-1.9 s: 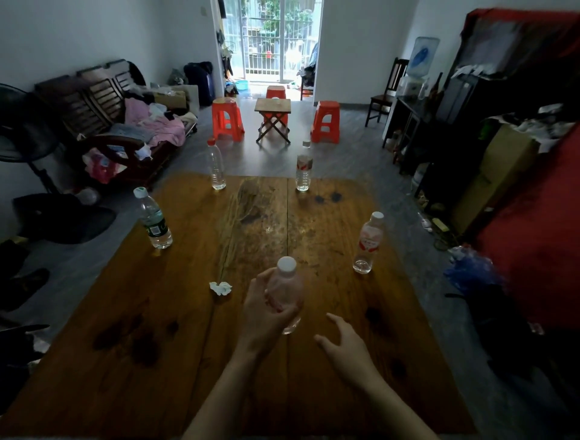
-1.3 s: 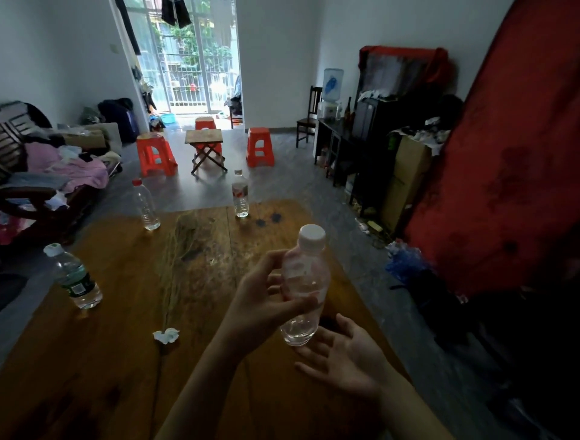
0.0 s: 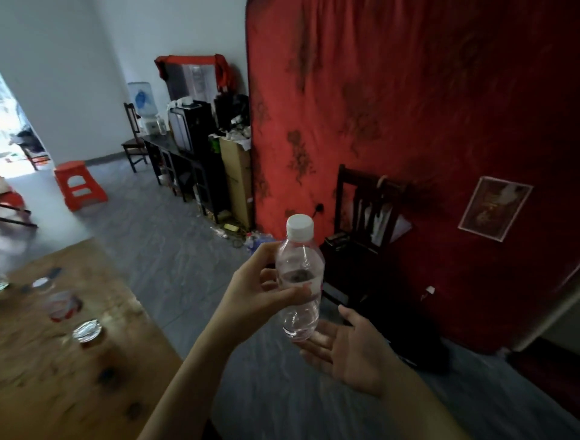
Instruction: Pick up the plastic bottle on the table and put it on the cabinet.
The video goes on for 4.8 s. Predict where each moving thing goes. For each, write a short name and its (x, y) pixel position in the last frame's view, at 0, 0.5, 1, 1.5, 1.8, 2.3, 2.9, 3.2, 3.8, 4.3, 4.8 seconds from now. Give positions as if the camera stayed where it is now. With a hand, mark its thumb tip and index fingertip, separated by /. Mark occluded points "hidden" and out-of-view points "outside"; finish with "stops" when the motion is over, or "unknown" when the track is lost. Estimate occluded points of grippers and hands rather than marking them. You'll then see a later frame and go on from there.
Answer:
small clear plastic bottle with white cap: (299, 279) (345, 228) (313, 165) (284, 142) (270, 130) (236, 129) (178, 116) (169, 117) (165, 107) (147, 106) (122, 101)
left hand: (311, 293)/(297, 252) (356, 240)/(341, 209) (321, 167)/(309, 153) (289, 143)/(278, 132) (274, 129)/(262, 121) (242, 128)/(228, 120) (181, 116)/(172, 108) (172, 117)/(164, 109) (168, 108)/(160, 101) (149, 106)/(142, 101) (125, 100)/(118, 97)
right hand: (337, 308)/(305, 324) (367, 260)/(339, 274) (334, 196)/(317, 210) (299, 172)/(284, 185) (282, 158)/(269, 172) (247, 153)/(238, 169) (196, 137)/(186, 150) (186, 136)/(177, 150) (180, 123)/(173, 135) (161, 121)/(154, 132) (137, 115)/(130, 126)

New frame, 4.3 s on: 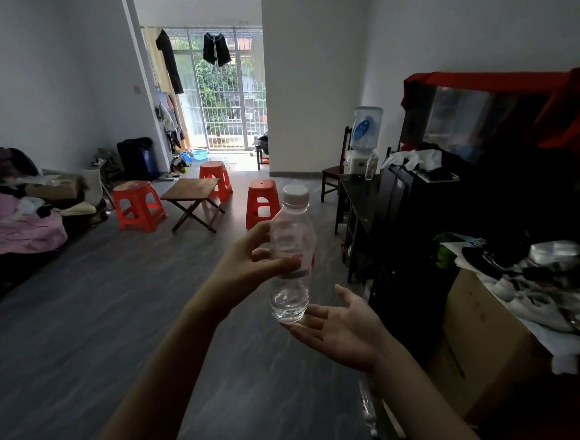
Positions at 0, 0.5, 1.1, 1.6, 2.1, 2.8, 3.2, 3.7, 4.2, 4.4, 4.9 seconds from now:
small clear plastic bottle with white cap: (292, 255) (273, 183) (292, 148) (286, 142) (278, 126) (288, 120) (289, 121) (297, 116) (325, 120) (334, 120) (356, 129)
left hand: (297, 263)/(290, 225) (277, 184)/(273, 168) (295, 148)/(292, 137) (288, 141)/(285, 133) (281, 125)/(278, 120) (289, 119)/(288, 115) (290, 122)/(290, 117) (298, 116)/(300, 113) (324, 122)/(328, 117) (332, 120)/(338, 118) (353, 131)/(360, 127)
right hand: (329, 283)/(292, 311) (301, 209)/(276, 229) (311, 168)/(294, 183) (300, 157)/(287, 170) (291, 141)/(279, 152) (297, 132)/(288, 140) (298, 132)/(290, 139) (307, 129)/(297, 135) (333, 133)/(324, 138) (342, 134)/(333, 138) (361, 145)/(353, 149)

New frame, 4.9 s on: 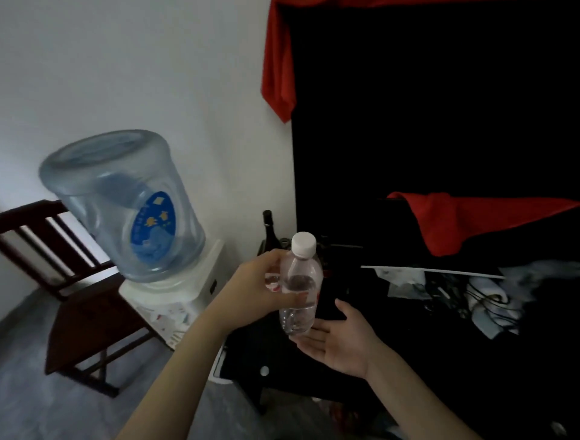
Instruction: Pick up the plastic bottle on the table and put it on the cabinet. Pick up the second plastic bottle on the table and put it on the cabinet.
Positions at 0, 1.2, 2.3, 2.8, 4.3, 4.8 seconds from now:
small clear plastic bottle with white cap: (300, 285) (323, 274) (325, 288) (325, 288) hidden hidden
left hand: (308, 300)/(302, 260) (327, 279)/(326, 261) (322, 285)/(320, 257) (336, 235)/(334, 210) unknown
right hand: (331, 301)/(301, 330) (348, 289)/(331, 306) (350, 276)/(340, 292) (358, 237)/(362, 234) unknown

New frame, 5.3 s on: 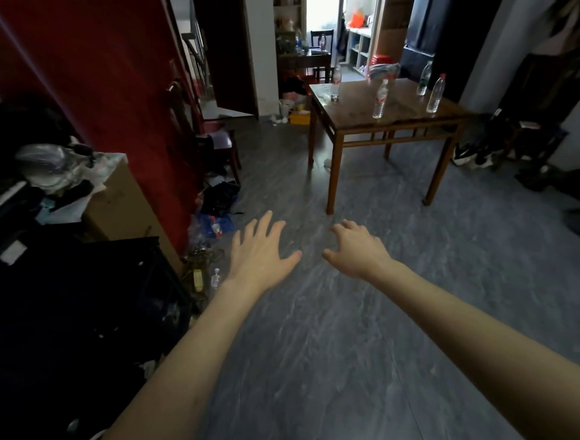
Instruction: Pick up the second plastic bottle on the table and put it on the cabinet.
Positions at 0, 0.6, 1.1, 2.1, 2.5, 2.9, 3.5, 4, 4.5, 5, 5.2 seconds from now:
clear water bottle with white cap and red-white label: (381, 100) (381, 100) (381, 100) (381, 100) (381, 100) (381, 100) (381, 100) (381, 100) (381, 99) (382, 81) (384, 68)
left hand: (301, 249)/(282, 217) (332, 181)/(320, 164) (364, 134)/(352, 123) (369, 103)/(365, 95) (383, 98)/(379, 92) (387, 93)/(382, 86) (377, 91)/(374, 81) (372, 103)/(367, 94) (387, 102)/(377, 99) (386, 83)/(379, 80) (387, 72)/(382, 66)
right hand: (321, 249)/(332, 227) (348, 179)/(357, 170) (376, 134)/(383, 127) (383, 101)/(389, 100) (399, 95)/(405, 93) (405, 90)/(407, 90) (398, 86)/(400, 84) (387, 98)/(387, 96) (384, 103)/(384, 102) (388, 93)/(386, 99) (389, 84)/(385, 92)

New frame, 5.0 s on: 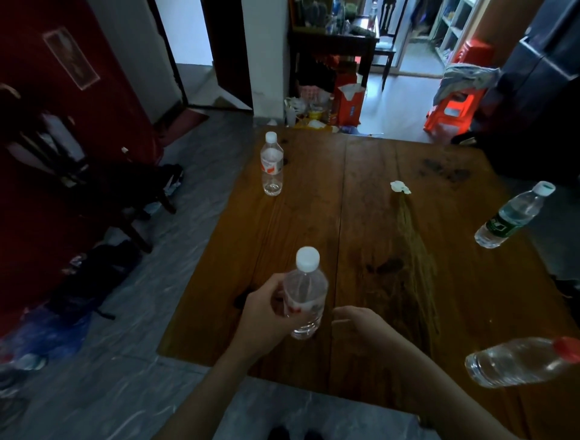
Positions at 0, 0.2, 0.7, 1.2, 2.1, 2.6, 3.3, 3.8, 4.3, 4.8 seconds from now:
clear water bottle with white cap and red-white label: (305, 294) (311, 266) (314, 246) (153, 259) hidden hidden hidden hidden hidden hidden
left hand: (311, 313)/(299, 280) (312, 291)/(306, 253) (317, 269)/(312, 226) (159, 288)/(140, 241) unknown
right hand: (336, 310)/(330, 314) (342, 291)/(324, 305) (337, 263)/(308, 287) (202, 259)/(185, 294) outside unknown

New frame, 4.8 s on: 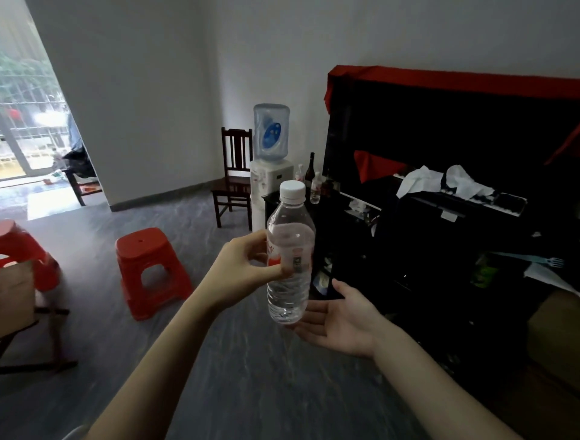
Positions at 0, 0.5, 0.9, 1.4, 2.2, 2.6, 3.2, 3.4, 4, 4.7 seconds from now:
clear water bottle with white cap and red-white label: (290, 254) (292, 192) (301, 159) (289, 147) (269, 136) (277, 132) (308, 144) (318, 148) (334, 178) (336, 193)
left hand: (291, 268)/(291, 244) (290, 204)/(290, 191) (301, 169)/(300, 159) (290, 156)/(288, 149) (270, 142)/(270, 136) (278, 138)/(278, 134) (305, 150)/(309, 144) (315, 154)/(321, 149) (330, 182)/(336, 177) (332, 195)/(338, 194)
right hand: (329, 279)/(294, 310) (315, 220)/(291, 240) (314, 186)/(297, 203) (301, 171)/(288, 185) (282, 156)/(271, 168) (286, 151)/(276, 161) (317, 161)/(305, 166) (328, 168)/(316, 172) (342, 197)/(332, 199) (345, 207)/(335, 210)

